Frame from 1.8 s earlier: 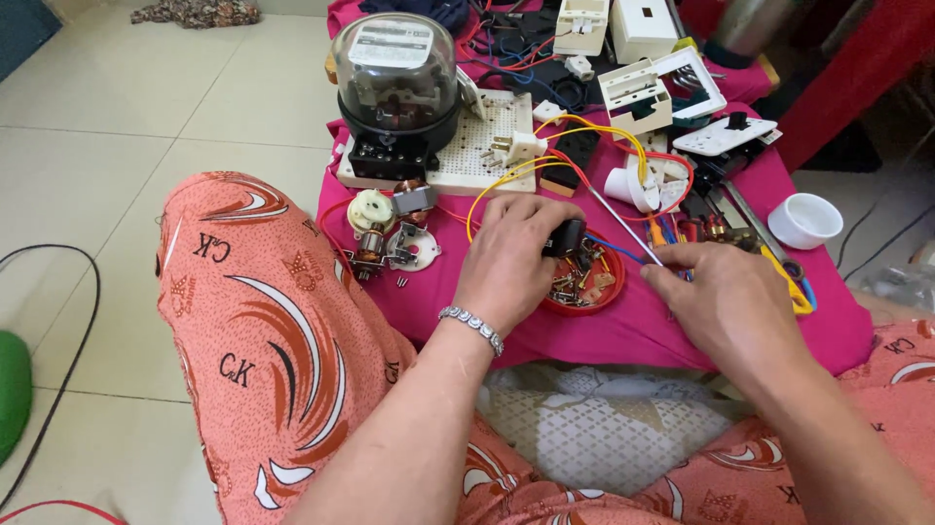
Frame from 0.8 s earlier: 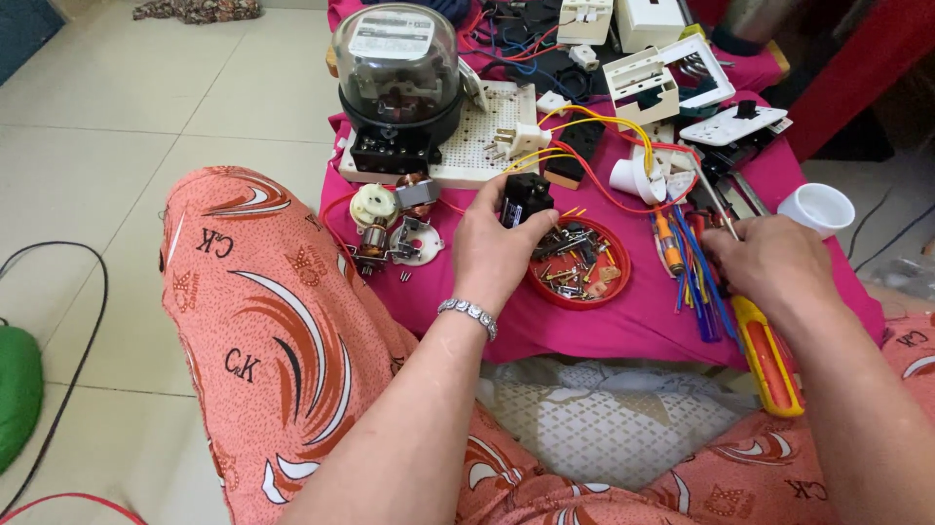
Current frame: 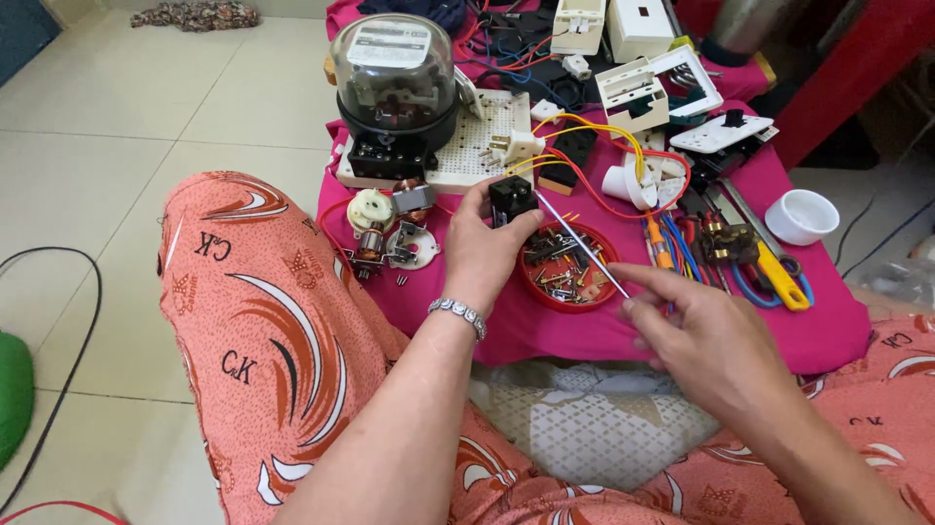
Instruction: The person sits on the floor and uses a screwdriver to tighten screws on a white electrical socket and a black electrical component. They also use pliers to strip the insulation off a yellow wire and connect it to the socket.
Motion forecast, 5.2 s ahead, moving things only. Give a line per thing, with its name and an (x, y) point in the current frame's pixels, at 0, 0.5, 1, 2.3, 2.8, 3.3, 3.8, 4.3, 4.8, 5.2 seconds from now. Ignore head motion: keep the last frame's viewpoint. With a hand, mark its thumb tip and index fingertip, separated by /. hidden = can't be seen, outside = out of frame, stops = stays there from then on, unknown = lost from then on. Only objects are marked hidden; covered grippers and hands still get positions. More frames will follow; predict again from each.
black electrical component: (511, 200) (513, 200) (517, 199) (524, 199) (528, 198) (532, 199) (536, 203) (542, 207) (548, 208) (552, 207)
long red-handled screwdriver: (628, 299) (625, 293) (631, 305) (628, 307) (615, 309) (614, 310) (621, 306) (623, 312) (625, 320) (635, 331)
left hand: (535, 219)/(505, 187) (537, 224)/(511, 185) (539, 226)/(516, 182) (547, 230)/(527, 178) (546, 234)/(529, 181) (549, 232)/(535, 178) (552, 235)/(542, 182) (556, 239)/(548, 186) (561, 243)/(553, 188) (564, 246)/(557, 185)
right hand: (634, 313)/(615, 278) (635, 309)/(608, 279) (628, 319)/(624, 314) (622, 319)/(618, 317) (612, 317)/(602, 313) (619, 301)/(587, 307) (623, 299)/(590, 299) (619, 301)/(587, 305) (613, 300)/(580, 302) (631, 289)/(586, 286)

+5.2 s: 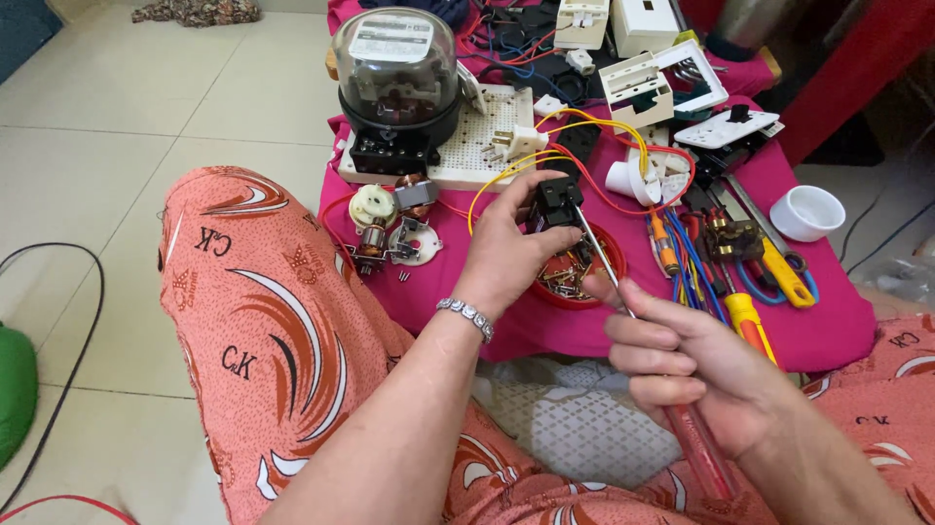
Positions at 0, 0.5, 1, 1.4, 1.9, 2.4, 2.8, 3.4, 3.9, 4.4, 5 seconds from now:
black electrical component: (557, 203) (545, 222) (571, 240) (606, 233) (745, 188) (714, 177) (735, 174) stops
long red-handled screwdriver: (640, 328) (661, 267) (634, 276) (666, 254) (791, 167) (782, 149) (657, 154) (729, 84) (813, 101) (749, 204) (684, 228)
white plug with yellow wires: (527, 140) (527, 140) (527, 140) (527, 140) (527, 140) (527, 140) (527, 140) (588, 93) (552, 195) (528, 197) (530, 207)
white lamp socket: (633, 178) (633, 178) (633, 178) (633, 178) (633, 178) (633, 178) (622, 184) (659, 111) (708, 142) (694, 244) (655, 269)
left hand: (568, 242)/(562, 180) (521, 184)/(538, 194) (599, 239)/(569, 219) (606, 221)/(591, 189) (546, 198)/(548, 171) (537, 187)/(538, 158) (530, 185)/(532, 155) (526, 177)/(528, 144) (550, 223)/(549, 179) (507, 179)/(529, 179) (528, 214)/(527, 202)
right hand: (637, 285)/(591, 283) (625, 245)/(604, 244) (580, 281)/(597, 256) (608, 249)/(629, 228) (736, 178)/(780, 206) (741, 164)/(770, 160) (621, 151)/(640, 159) (685, 52)/(679, 66) (760, 58)/(739, 74) (698, 195)/(690, 219) (669, 228)/(652, 207)

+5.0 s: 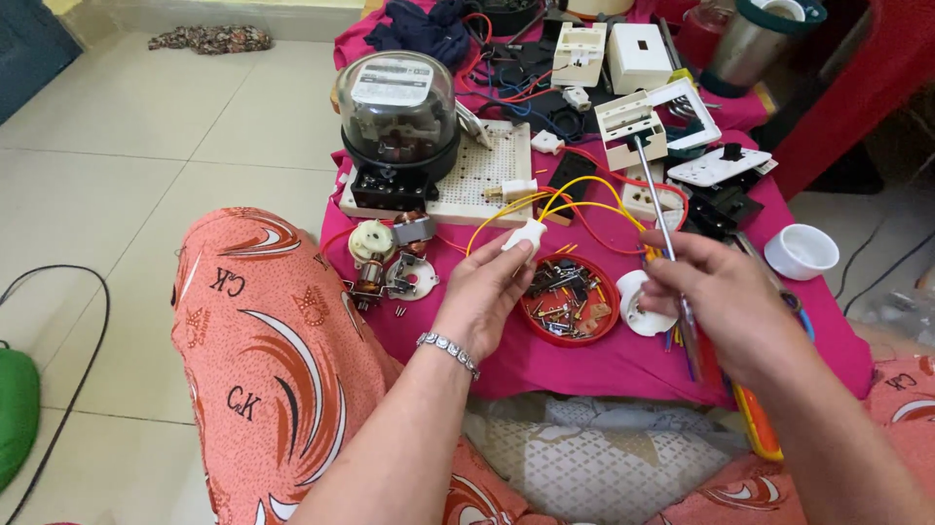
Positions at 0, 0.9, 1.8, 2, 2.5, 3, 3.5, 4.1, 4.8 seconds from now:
long red-handled screwdriver: (672, 262) (627, 326) (653, 360) (650, 365) (648, 366) (635, 368) (626, 365) (645, 375) (623, 376)
white plug with yellow wires: (524, 238) (524, 251) (527, 243) (527, 242) (531, 242) (531, 241) (532, 245) (533, 247) (538, 256)
left hand: (521, 246)/(522, 234) (524, 258)/(525, 242) (532, 268)/(522, 232) (534, 268)/(523, 231) (535, 271)/(528, 236) (534, 268)/(528, 240) (531, 270)/(524, 246) (531, 270)/(523, 249) (529, 276)/(531, 252)
right hand: (657, 263)/(642, 241) (630, 343)/(612, 320) (658, 385)/(636, 336) (649, 387)/(625, 342) (644, 384)/(621, 345) (655, 368)/(631, 387) (639, 375)/(608, 341) (633, 394)/(618, 335) (633, 379)/(603, 397)

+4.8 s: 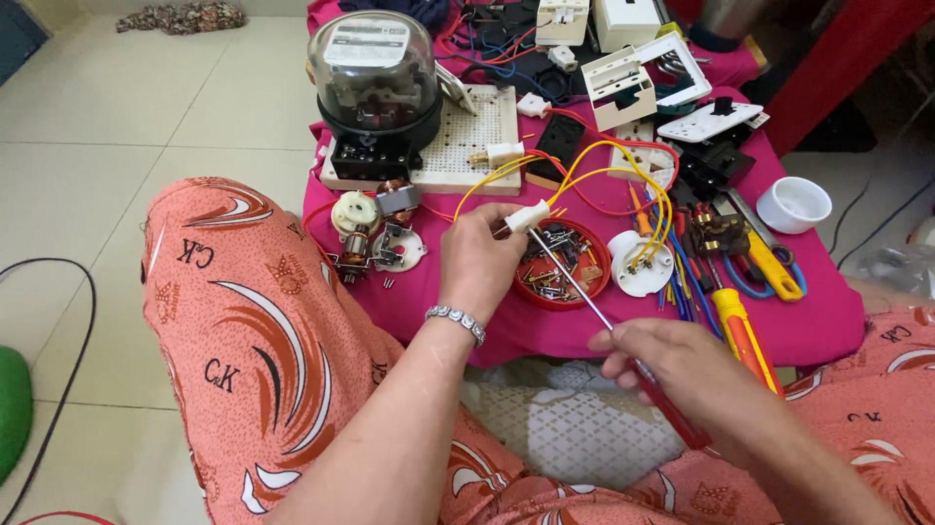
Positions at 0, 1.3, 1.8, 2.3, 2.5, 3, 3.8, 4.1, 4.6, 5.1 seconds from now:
long red-handled screwdriver: (614, 332) (630, 315) (630, 316) (633, 305) (632, 305) (626, 303) (639, 314) (637, 333) (633, 331) (629, 304)
white plug with yellow wires: (526, 217) (555, 232) (558, 238) (556, 239) (555, 240) (551, 240) (549, 242) (545, 237) (544, 238) (556, 225)
left hand: (517, 237)/(518, 213) (548, 256)/(544, 230) (551, 263)/(547, 237) (552, 264)/(546, 238) (549, 264)/(546, 238) (547, 268)/(539, 243) (543, 267)/(539, 245) (537, 262)/(535, 244) (539, 262)/(536, 241) (548, 239)/(550, 222)
right hand: (623, 335)/(594, 354) (649, 322)/(628, 330) (644, 322)/(628, 342) (644, 311)/(635, 323) (635, 321)/(632, 315) (624, 315)/(632, 316) (641, 328)/(643, 326) (637, 344)/(636, 349) (633, 343)/(632, 354) (633, 317)/(625, 323)

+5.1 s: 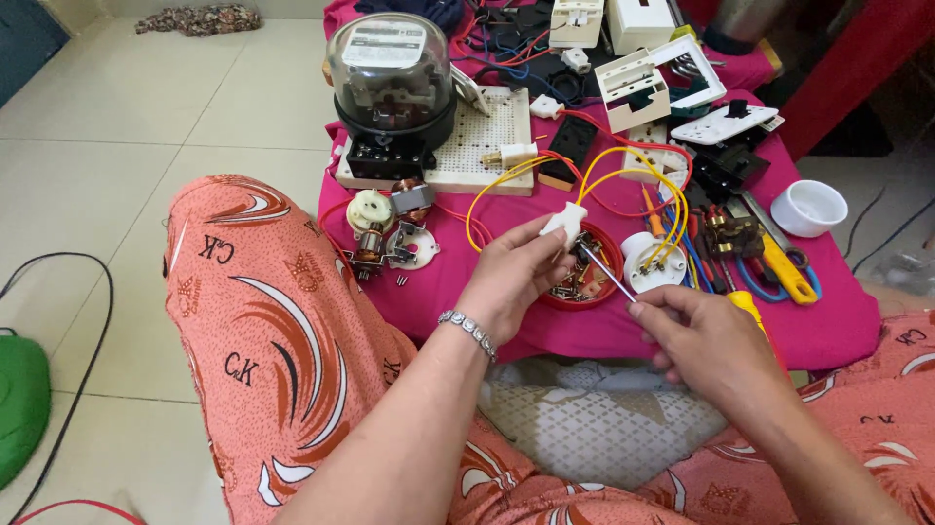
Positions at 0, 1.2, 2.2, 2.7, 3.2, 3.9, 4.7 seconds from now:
long red-handled screwdriver: (637, 302) (718, 239) (723, 287) (709, 301) (700, 299) (705, 291) (683, 266)
white plug with yellow wires: (564, 223) (535, 210) (555, 226) (556, 227) (563, 234) (565, 246) (541, 214)
small orange tester screwdriver: (654, 219) (675, 250) (623, 260) (622, 267) (620, 268) (621, 275) (638, 251)
left hand: (556, 236)/(558, 220) (534, 230)/(530, 214) (556, 249)/(549, 235) (556, 250)/(548, 235) (562, 255)/(551, 242) (566, 266)/(554, 253) (544, 230)/(546, 219)
right hand: (641, 315)/(633, 321) (678, 248)/(701, 273) (682, 276)/(653, 276) (662, 284)/(648, 296) (651, 284)/(658, 290) (660, 285)/(659, 310) (655, 272)/(665, 273)

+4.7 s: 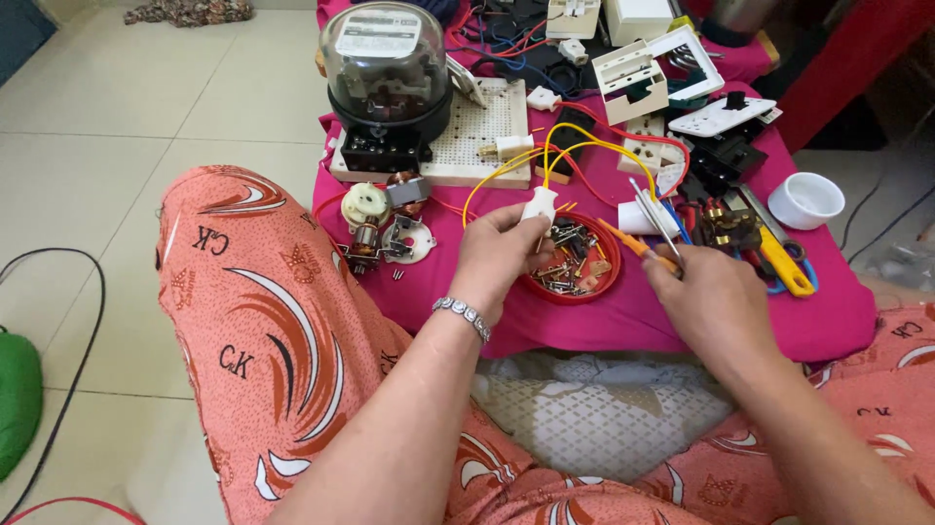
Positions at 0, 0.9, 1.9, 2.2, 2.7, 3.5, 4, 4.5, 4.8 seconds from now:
long red-handled screwdriver: (681, 260) (656, 254) (749, 203) (735, 182) (679, 203) (638, 179) stops
white plug with yellow wires: (539, 207) (572, 224) (472, 198) (451, 195) (453, 168) (442, 174) (475, 176) (484, 172) (501, 177)
small orange tester screwdriver: (636, 245) hidden (630, 269) (630, 269) (630, 269) (630, 269) (623, 253) (605, 207) (559, 194)
white plug cover: hidden (603, 228) (693, 199) (666, 180) stops
left hand: (542, 222)/(544, 212) (572, 251)/(563, 209) (486, 194)/(471, 194) (467, 188)/(460, 184) (453, 165)/(460, 164) (437, 169)/(447, 169) (469, 164)/(471, 177) (468, 165)/(489, 166) (493, 169)/(510, 168)
right hand: (653, 266)/(663, 267) (597, 234)/(602, 230) (706, 198)/(705, 194) (698, 160)/(696, 146) (682, 198)/(659, 206) (632, 246)/(642, 236) (624, 271)/(634, 242) (635, 234)/(607, 210) (585, 216)/(574, 195)

